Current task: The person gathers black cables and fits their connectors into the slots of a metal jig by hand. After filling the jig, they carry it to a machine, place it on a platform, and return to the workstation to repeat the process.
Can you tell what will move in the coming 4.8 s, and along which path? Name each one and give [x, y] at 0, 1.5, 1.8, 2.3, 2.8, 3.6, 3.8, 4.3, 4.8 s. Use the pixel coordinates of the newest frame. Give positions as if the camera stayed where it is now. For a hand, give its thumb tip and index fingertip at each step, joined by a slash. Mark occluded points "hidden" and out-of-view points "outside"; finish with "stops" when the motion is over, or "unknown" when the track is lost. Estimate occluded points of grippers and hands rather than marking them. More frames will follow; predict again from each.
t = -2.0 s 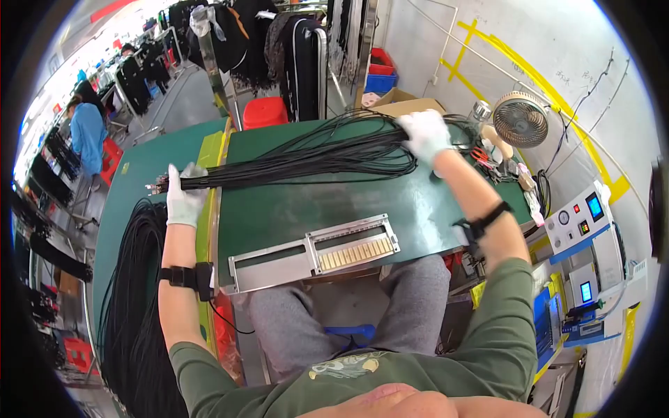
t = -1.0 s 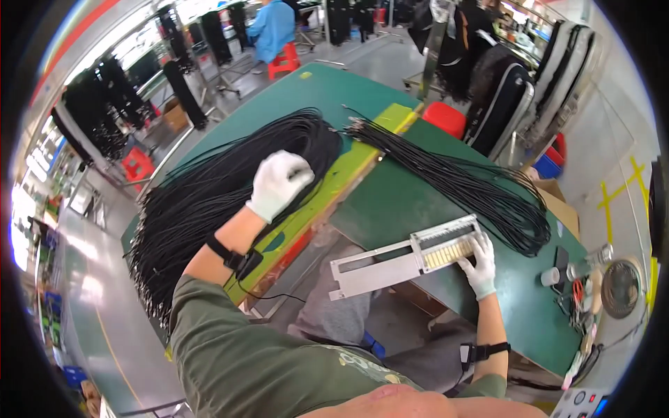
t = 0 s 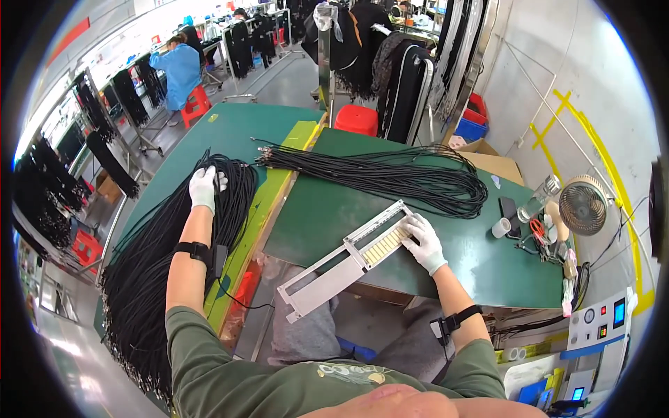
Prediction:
thin bunch of black cables: hidden hidden hidden hidden [157, 239] [168, 238] [201, 235] [271, 246] [418, 262]
left hand: [214, 167]/[215, 169] [213, 171]/[217, 168] [224, 165]/[225, 169] [228, 175]/[220, 175] [143, 150]/[150, 161] [180, 235]/[184, 219] [151, 243]/[156, 225] [115, 231]/[115, 222] [293, 236]/[293, 227]
right hand: [403, 242]/[404, 226] [411, 237]/[408, 226] [411, 237]/[408, 226] [408, 236]/[406, 226] [414, 205]/[408, 199] [182, 250]/[186, 245] [269, 191]/[264, 203] [438, 203]/[424, 210] [537, 262]/[537, 256]

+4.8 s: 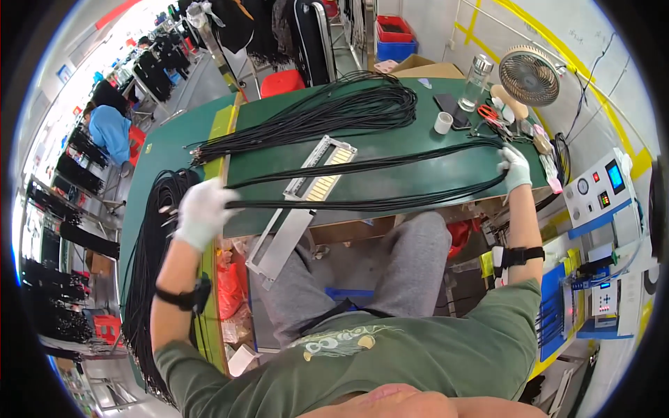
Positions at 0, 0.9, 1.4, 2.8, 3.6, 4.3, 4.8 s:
slotted metal jig: [299, 202] [299, 202] [299, 202] [324, 212] stops
thin bunch of black cables: [366, 186] [426, 166] [424, 170] [422, 166] [409, 165] stops
left hand: [238, 209]/[234, 201] [359, 192]/[345, 187] [356, 195]/[348, 185] [305, 206]/[297, 189] [320, 208]/[315, 207] [309, 207]/[304, 206] [303, 200]/[301, 194]
right hand: [505, 148]/[503, 143] [473, 167]/[480, 153] [366, 188]/[356, 160] [362, 170]/[367, 153] [333, 213]/[330, 202] [353, 203]/[353, 200] [358, 194]/[360, 191]

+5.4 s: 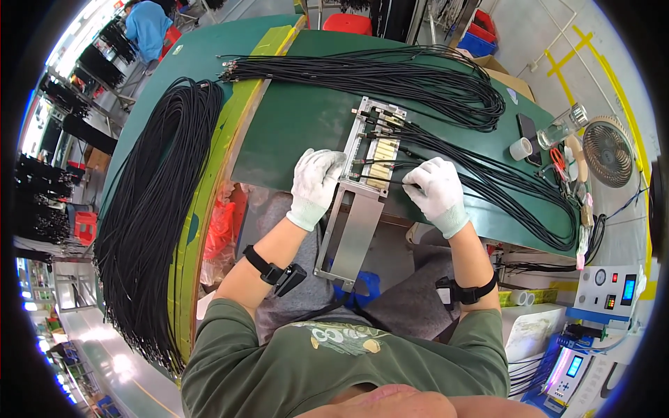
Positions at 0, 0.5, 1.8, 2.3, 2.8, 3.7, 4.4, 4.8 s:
left hand: [343, 167]/[342, 159] [371, 197]/[374, 181] [351, 175]/[348, 175] [340, 162]/[338, 157] [362, 178]/[363, 164] [374, 184]/[372, 170] [342, 156]/[339, 153] [341, 157]/[340, 151]
right hand: [407, 186]/[412, 184] [410, 171]/[413, 165] [379, 187]/[379, 175] [396, 178]/[400, 176] [395, 181]/[399, 179] [395, 177]/[397, 170] [402, 178]/[405, 176] [404, 180]/[410, 179]

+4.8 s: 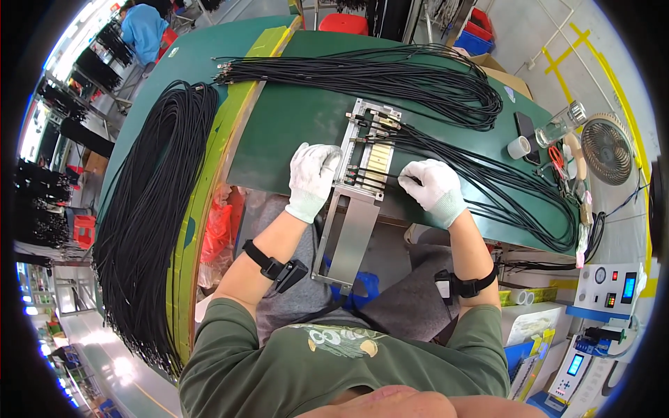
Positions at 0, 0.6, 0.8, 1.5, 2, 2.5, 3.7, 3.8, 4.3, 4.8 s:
left hand: [337, 158]/[336, 152] [354, 164]/[355, 156] [371, 184]/[371, 169] [362, 171]/[353, 165] [344, 156]/[337, 158] [339, 155]/[337, 149] [359, 166]/[355, 161] [358, 166]/[354, 161] [339, 153]/[336, 151] [344, 154]/[342, 147]
right hand: [401, 181]/[406, 179] [397, 183]/[401, 180] [399, 176]/[404, 173] [375, 177]/[381, 169] [393, 178]/[398, 171] [390, 174]/[393, 168] [371, 175]/[373, 161] [373, 175]/[375, 160] [392, 167]/[395, 165] [395, 167]/[399, 166]

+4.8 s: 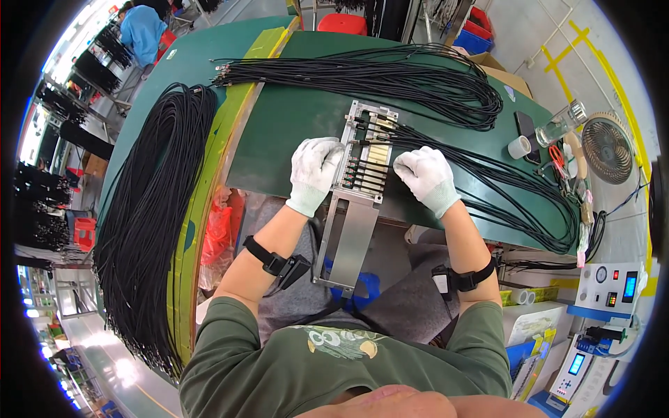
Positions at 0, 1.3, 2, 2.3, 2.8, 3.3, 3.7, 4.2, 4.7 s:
left hand: [344, 156]/[342, 148] [346, 161]/[342, 157] [339, 160]/[339, 157] [335, 156]/[333, 152] [362, 173]/[365, 160] [356, 163]/[347, 157] [341, 156]/[333, 155] [338, 151]/[334, 147] [364, 174]/[362, 157]

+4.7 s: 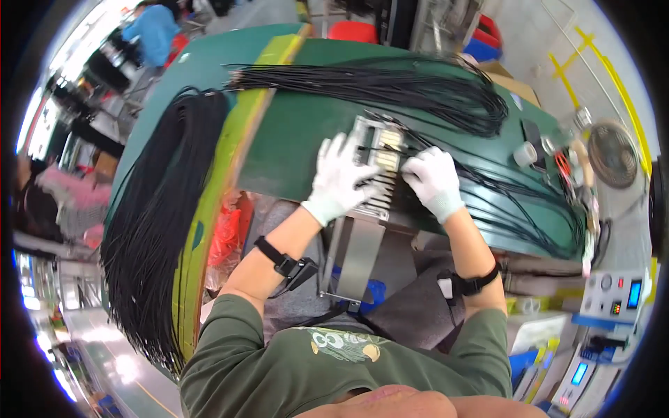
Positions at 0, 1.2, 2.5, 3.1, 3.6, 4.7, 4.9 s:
thin bunch of black cables: [486, 194] [490, 197] [497, 200] [498, 200] [499, 202] [498, 204] [495, 198]
left hand: [384, 183]/[383, 167] [390, 176]/[386, 171] [365, 159]/[363, 152] [376, 163]/[377, 149] [391, 179]/[393, 163] [390, 166]/[385, 161] [384, 165]/[381, 160]
right hand: [415, 177]/[416, 172] [397, 179]/[402, 169] [419, 175]/[421, 173] [411, 172]/[415, 170] [411, 171]/[417, 168] [403, 176]/[407, 166] [390, 173]/[393, 161]

